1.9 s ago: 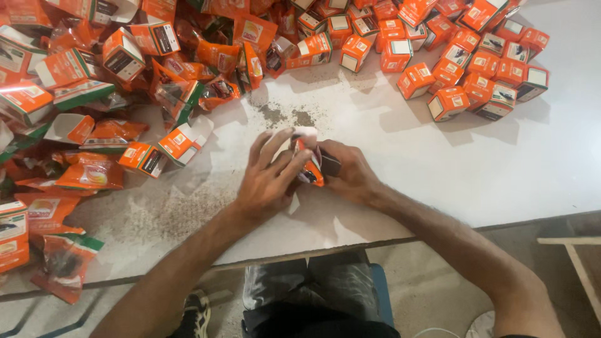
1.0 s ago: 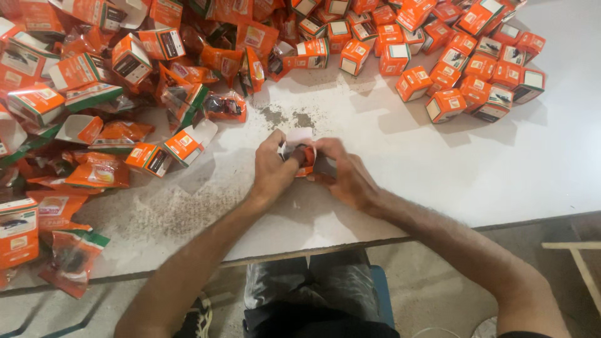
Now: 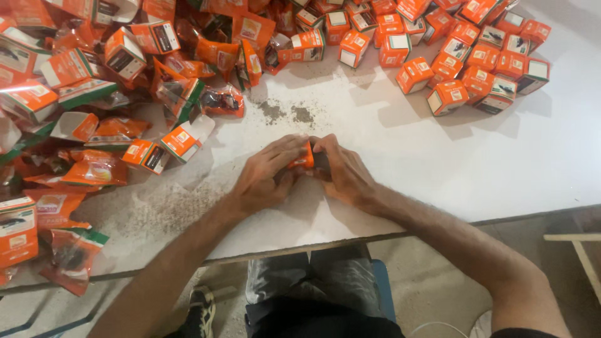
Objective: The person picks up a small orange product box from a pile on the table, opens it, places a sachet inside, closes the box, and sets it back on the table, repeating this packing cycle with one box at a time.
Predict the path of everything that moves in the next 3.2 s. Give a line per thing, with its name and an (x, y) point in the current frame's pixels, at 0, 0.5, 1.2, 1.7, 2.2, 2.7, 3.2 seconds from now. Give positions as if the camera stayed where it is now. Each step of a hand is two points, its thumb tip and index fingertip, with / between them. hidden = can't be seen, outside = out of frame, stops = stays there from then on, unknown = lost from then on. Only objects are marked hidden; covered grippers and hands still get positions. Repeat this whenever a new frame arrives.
small orange box: (304, 158) (301, 162) (373, 51) stops
small orange box: (182, 143) (182, 143) (304, 138) (303, 152) (310, 156) (305, 156) (287, 153)
orange plastic sachet: (222, 100) (222, 100) (222, 100) (226, 99) (291, 160) (300, 155) (282, 150)
left hand: (297, 174)/(303, 152) (291, 183)/(296, 168) (300, 166)/(297, 132) (219, 121)/(231, 86) (281, 165)/(278, 161) (298, 149)/(292, 137) (290, 149)/(295, 140)
right hand: (312, 174)/(320, 148) (305, 175)/(301, 139) (313, 152)/(309, 124) (300, 170)/(304, 129) (303, 175)/(301, 148) (301, 177)/(297, 146) (300, 172)/(296, 145)

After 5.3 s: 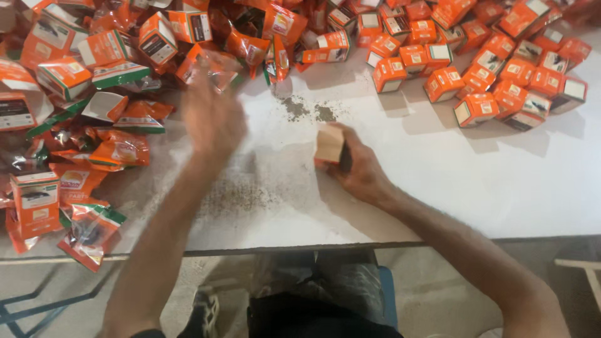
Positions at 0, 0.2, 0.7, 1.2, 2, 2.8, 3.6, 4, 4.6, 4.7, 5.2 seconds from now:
small orange box: (331, 152) (323, 154) (322, 157) (326, 155) (312, 155) (311, 159) (314, 156) (370, 82) stops
small orange box: (190, 26) (190, 26) (190, 26) (190, 26) (190, 26) (190, 26) (190, 26) (207, 20) (322, 156) stops
orange plastic sachet: (211, 66) (217, 67) (270, 126) (322, 160) (312, 154) hidden hidden hidden hidden hidden hidden
orange plastic sachet: (234, 96) (234, 96) (234, 96) (234, 96) (234, 96) (234, 96) (234, 96) (234, 96) (205, 107) (206, 105) (272, 134)
left hand: (248, 109)/(236, 75) (232, 92)/(219, 66) (267, 143)/(266, 126) (322, 173)/(320, 151) (305, 146)/(306, 137) (301, 155)/(312, 144) (298, 179)/(302, 156) (215, 41)/(217, 6) (223, 116)/(214, 90) (216, 121)/(206, 97) (284, 159)/(273, 146)
right hand: (319, 166)/(328, 129) (314, 171)/(319, 133) (321, 178)/(320, 143) (321, 176)/(321, 144) (321, 176)/(323, 138) (316, 177)/(320, 155) (323, 162)/(319, 134) (327, 148)/(338, 106) (310, 180)/(313, 137) (310, 182)/(311, 140) (322, 179)/(323, 152)

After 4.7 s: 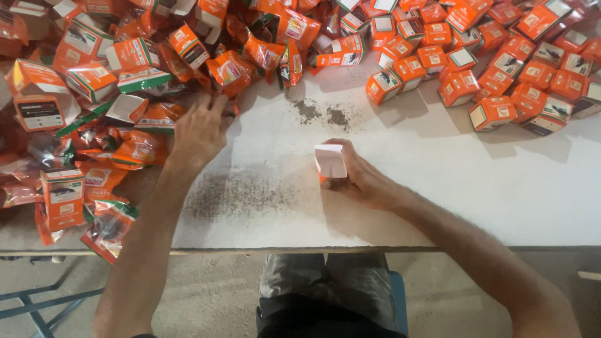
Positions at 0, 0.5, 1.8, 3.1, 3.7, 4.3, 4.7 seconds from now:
small orange box: (332, 164) (334, 163) (333, 162) (329, 166) (331, 164) (411, 61) (442, 52)
small orange box: (345, 50) (345, 50) (345, 50) (345, 50) (345, 50) (345, 50) (357, 120)
orange plastic sachet: (228, 110) (290, 142) (327, 161) hidden hidden hidden hidden
left hand: (233, 125)/(225, 102) (298, 162)/(288, 149) (325, 163)/(325, 138) (317, 177)/(324, 158) (323, 194)/(324, 175) (356, 67)/(367, 26) (364, 102)/(356, 102)
right hand: (323, 185)/(325, 144) (335, 182)/(337, 156) (327, 184)/(333, 147) (329, 182)/(341, 156) (326, 186)/(335, 145) (400, 80)/(427, 44) (378, 124)/(378, 87)

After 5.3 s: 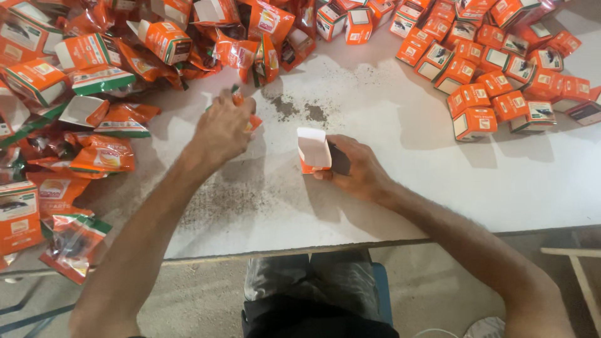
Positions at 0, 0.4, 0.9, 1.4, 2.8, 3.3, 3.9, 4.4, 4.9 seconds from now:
small orange box: (316, 155) (328, 161) (320, 158) (311, 155) (309, 157) (394, 51) stops
small orange box: (83, 52) (83, 52) (83, 52) (83, 52) (83, 52) (213, 96) (327, 136) (323, 148) (325, 148)
orange plastic sachet: (242, 111) (305, 157) (311, 157) (308, 154) hidden hidden hidden hidden hidden
orange plastic sachet: (266, 60) (266, 60) (266, 60) (266, 60) (266, 60) (266, 60) (283, 65) (317, 141) (319, 152)
left hand: (251, 133)/(250, 114) (295, 167)/(301, 154) (316, 167)/(317, 155) (309, 148)/(305, 141) (300, 185)/(302, 168) (189, 64)/(176, 42) (275, 96)/(288, 75) (309, 167)/(321, 146) (309, 160)/(324, 142)
right hand: (316, 174)/(321, 139) (318, 179)/(323, 152) (319, 180)/(318, 150) (315, 175)/(323, 142) (316, 170)/(311, 152) (316, 156)/(326, 114) (327, 151)/(334, 120) (321, 169)/(323, 141) (316, 169)/(321, 145)

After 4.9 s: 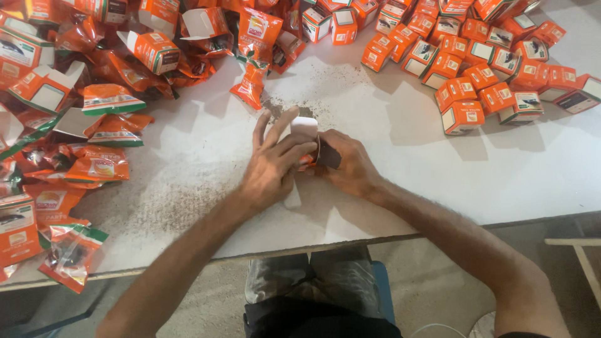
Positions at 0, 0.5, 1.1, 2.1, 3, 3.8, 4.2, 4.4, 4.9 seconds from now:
small orange box: (315, 148) (308, 147) (305, 151) (340, 101) (379, 73) stops
small orange box: (204, 23) (204, 23) (204, 23) (204, 23) (321, 137) (321, 149) (310, 145) (308, 142) (308, 147)
orange plastic sachet: (250, 85) (250, 85) (250, 85) (250, 85) (263, 87) (308, 144) (307, 142) (309, 140) hidden
left hand: (300, 161)/(313, 143) (306, 141)/(310, 132) (310, 141)/(306, 141) (281, 120)/(280, 89) (263, 98)/(262, 78) (312, 163)/(317, 138) (309, 140)/(308, 125) (309, 134)/(312, 124) (301, 137)/(304, 134)
right hand: (308, 169)/(310, 145) (311, 168)/(320, 132) (311, 167)/(316, 149) (335, 130)/(341, 97) (316, 153)/(324, 119) (313, 168)/(314, 134) (314, 169)/(315, 131) (314, 164)/(322, 126) (314, 167)/(313, 141)

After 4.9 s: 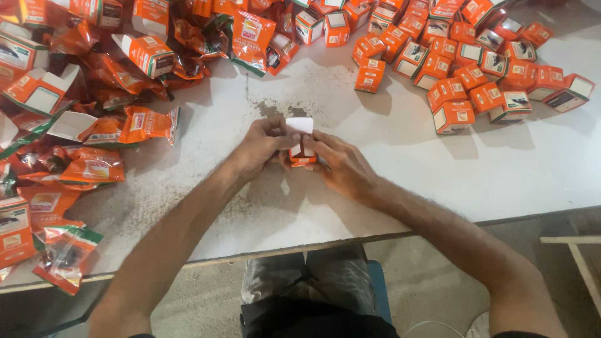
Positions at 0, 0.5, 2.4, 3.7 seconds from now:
left hand: (294, 139)/(297, 135) (300, 166)/(306, 148) (302, 160)/(304, 134) (265, 128)/(254, 96)
right hand: (308, 167)/(306, 142) (309, 167)/(324, 138) unknown

